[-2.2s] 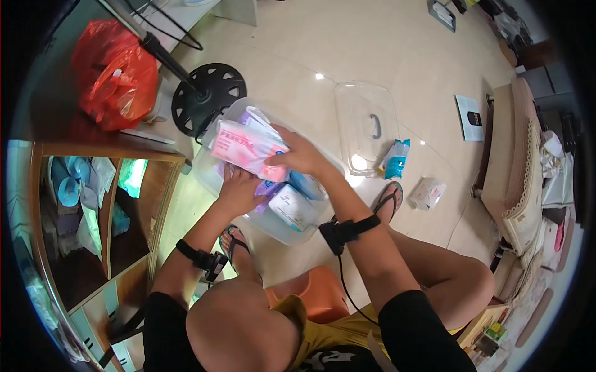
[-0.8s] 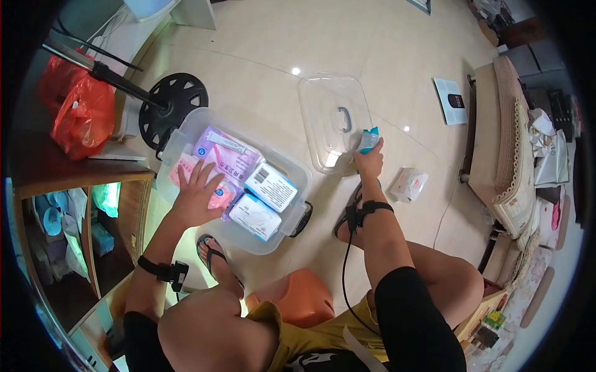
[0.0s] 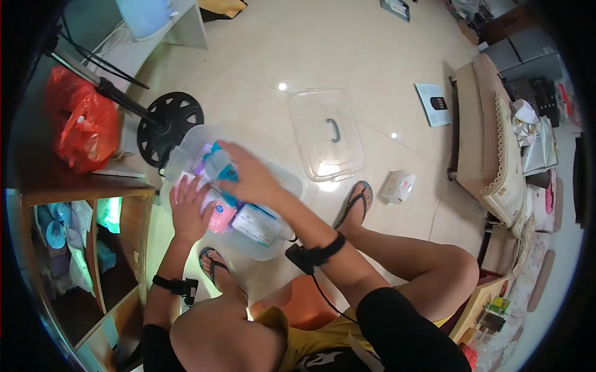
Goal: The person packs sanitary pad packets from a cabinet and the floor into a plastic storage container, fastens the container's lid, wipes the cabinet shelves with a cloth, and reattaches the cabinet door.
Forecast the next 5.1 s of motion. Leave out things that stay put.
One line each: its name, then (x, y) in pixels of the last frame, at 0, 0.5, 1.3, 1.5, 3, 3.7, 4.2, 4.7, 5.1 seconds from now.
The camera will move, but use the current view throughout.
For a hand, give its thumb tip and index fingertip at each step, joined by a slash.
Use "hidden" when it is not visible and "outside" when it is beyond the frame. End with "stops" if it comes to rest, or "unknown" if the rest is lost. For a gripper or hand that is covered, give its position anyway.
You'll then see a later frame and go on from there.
pink sanitary pad packet: (205, 205) (209, 207) (228, 230) stops
blue sanitary pad packet: (220, 166) (226, 189) stops
clear lid with black handle: (327, 134) (324, 128) (223, 189) (227, 188) (245, 202) stops
clear plastic storage container: (233, 193) (233, 193) (233, 193) (233, 193) (246, 206) stops
left hand: (214, 203)/(207, 181) (208, 199)/(198, 177) (135, 172)/(154, 159) (166, 188)/(154, 175) (177, 207)/(182, 205) (173, 205)/(180, 201) (176, 210)/(171, 201) (183, 213)/(174, 206) (181, 209)/(180, 203)
right hand: (223, 179)/(229, 137) (337, 162)/(338, 166) (305, 223)/(291, 214) (294, 235)/(280, 226) (315, 190)/(316, 196) (321, 186)/(316, 189) (308, 193)/(323, 181) (311, 195)/(321, 179) (309, 192)/(322, 192)

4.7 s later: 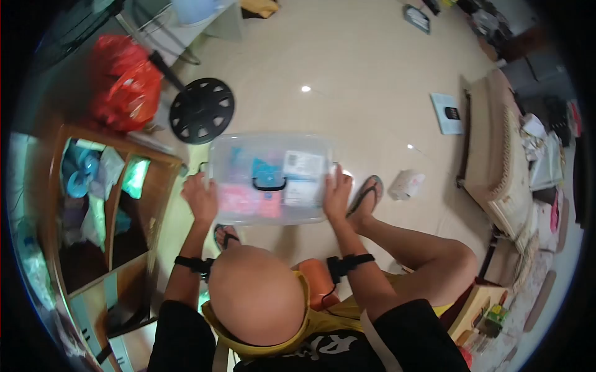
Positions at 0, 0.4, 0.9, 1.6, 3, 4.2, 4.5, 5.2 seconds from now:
clear lid with black handle: (270, 179) (267, 177) (271, 178) (311, 144) (332, 126) stops
clear plastic storage container: (270, 183) (271, 183) (269, 185) (299, 160) (321, 136) stops
large pale green pack with blue label: (35, 268) (35, 268) (35, 268) (35, 268) (35, 268) (92, 291) (87, 295) hidden
left hand: (210, 180)/(202, 173) (208, 176)/(207, 172) (215, 181)/(208, 171) (172, 289)/(175, 288) (166, 363)/(158, 353) (93, 333)/(70, 318) (93, 333)/(73, 319) unknown
right hand: (327, 175)/(338, 163) (326, 173)/(337, 178) (326, 173)/(333, 177) (342, 170)/(334, 171) (281, 166)/(279, 169) (280, 184)/(280, 188) (279, 184)/(279, 188) (288, 190)/(287, 194)

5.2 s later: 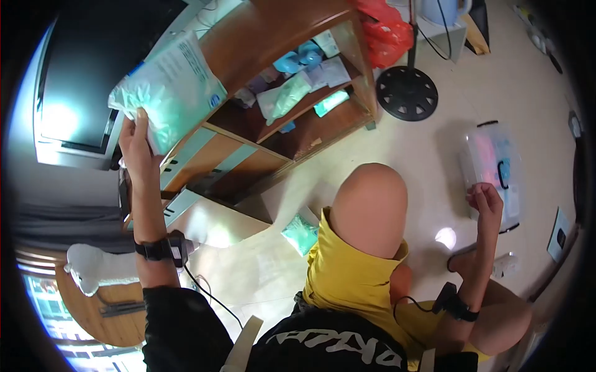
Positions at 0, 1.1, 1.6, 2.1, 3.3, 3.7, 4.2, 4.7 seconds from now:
pink striped cloth: hidden (145, 149) (303, 161) (350, 111) (379, 126) stops
slim green pad packet: (332, 102) (332, 102) (332, 102) (332, 102) (332, 102) (342, 94) (333, 103) (339, 93)
left hand: (139, 109)/(141, 100) (147, 154)/(136, 146) (299, 157)/(300, 151) (350, 119)/(343, 102) (370, 125)/(371, 121) (337, 99)/(338, 85) (309, 113)/(317, 107) (319, 110)/(321, 105)
right hand: (478, 185)/(474, 188) (470, 187)/(467, 189) (474, 195)/(470, 199) (477, 209)/(474, 210) (468, 212)/(466, 212) (468, 210)/(465, 212) (464, 213)/(462, 214) (461, 215)/(460, 216)

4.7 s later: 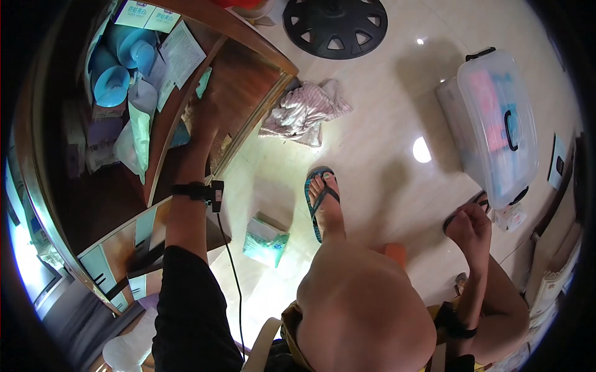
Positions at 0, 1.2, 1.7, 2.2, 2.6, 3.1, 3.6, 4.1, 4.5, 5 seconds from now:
pink striped cloth: (304, 112) (304, 112) (304, 112) (262, 100) (263, 113) (252, 142) (206, 211) (237, 185) (218, 184) (232, 121)
left hand: (209, 99)/(210, 89) (222, 41)/(217, 34) (250, 46)/(241, 36) (276, 68)/(253, 54) (288, 91)/(282, 74) (251, 130)/(252, 112) (205, 176)/(203, 158) (249, 172)/(248, 166) (222, 173)/(200, 158) (263, 107)/(248, 102)
right hand: (461, 212)/(459, 212) (466, 204)/(463, 203) (461, 203)/(458, 203) (454, 202)/(451, 201) (455, 205)/(452, 203) (460, 208)/(457, 207) (453, 213)/(451, 212) (449, 213)/(446, 212) (458, 213)/(455, 212) (461, 211)/(458, 211)

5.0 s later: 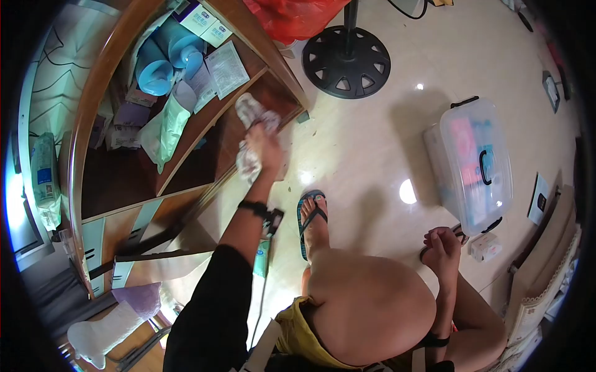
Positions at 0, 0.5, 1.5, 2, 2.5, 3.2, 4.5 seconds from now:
pink striped cloth: (255, 135) (241, 172) (240, 176) (276, 137) (277, 129) (222, 189) (233, 187)
left hand: (274, 130)/(261, 123) (232, 173)/(226, 163) (233, 167)/(218, 150) (300, 115)/(288, 101) (266, 100)/(261, 90) (226, 196)/(224, 182) (227, 200)/(211, 181)
right hand: (434, 232)/(431, 232) (434, 228)/(431, 232) (430, 231)/(428, 230) (414, 226)/(413, 227) (438, 230)/(436, 230) (431, 234)/(428, 235) (436, 238)/(434, 240)

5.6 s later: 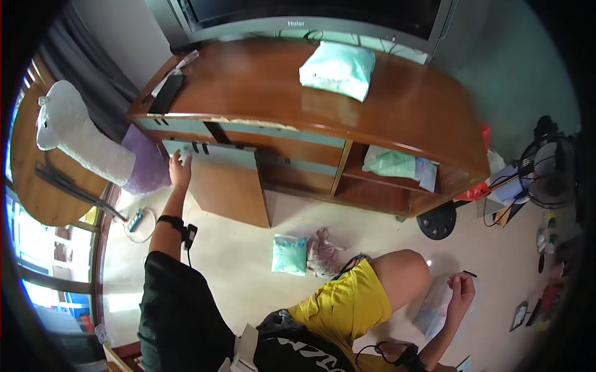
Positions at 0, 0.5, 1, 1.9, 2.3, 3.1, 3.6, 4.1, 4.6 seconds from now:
slim green pad packet: hidden hidden hidden hidden hidden hidden (382, 167) (392, 171) (395, 175)
square green pad packet: (290, 255) (290, 255) (290, 255) (297, 238) (385, 199) (376, 169) (374, 169) stops
left hand: (189, 153)/(180, 148) (201, 155)/(194, 155) (209, 148)/(201, 146) (299, 241)/(301, 232) (390, 198)/(383, 192) (385, 162)/(380, 153) (397, 165)/(392, 162) (397, 182)/(389, 175) (324, 262)/(320, 241)
right hand: (457, 275)/(454, 277) (422, 271)/(422, 268) (415, 290)/(416, 287) (444, 319)/(442, 319) (440, 339)/(439, 339) (428, 341)/(426, 341) (423, 337)/(422, 337) (422, 337)/(420, 336) (418, 332)/(416, 332)

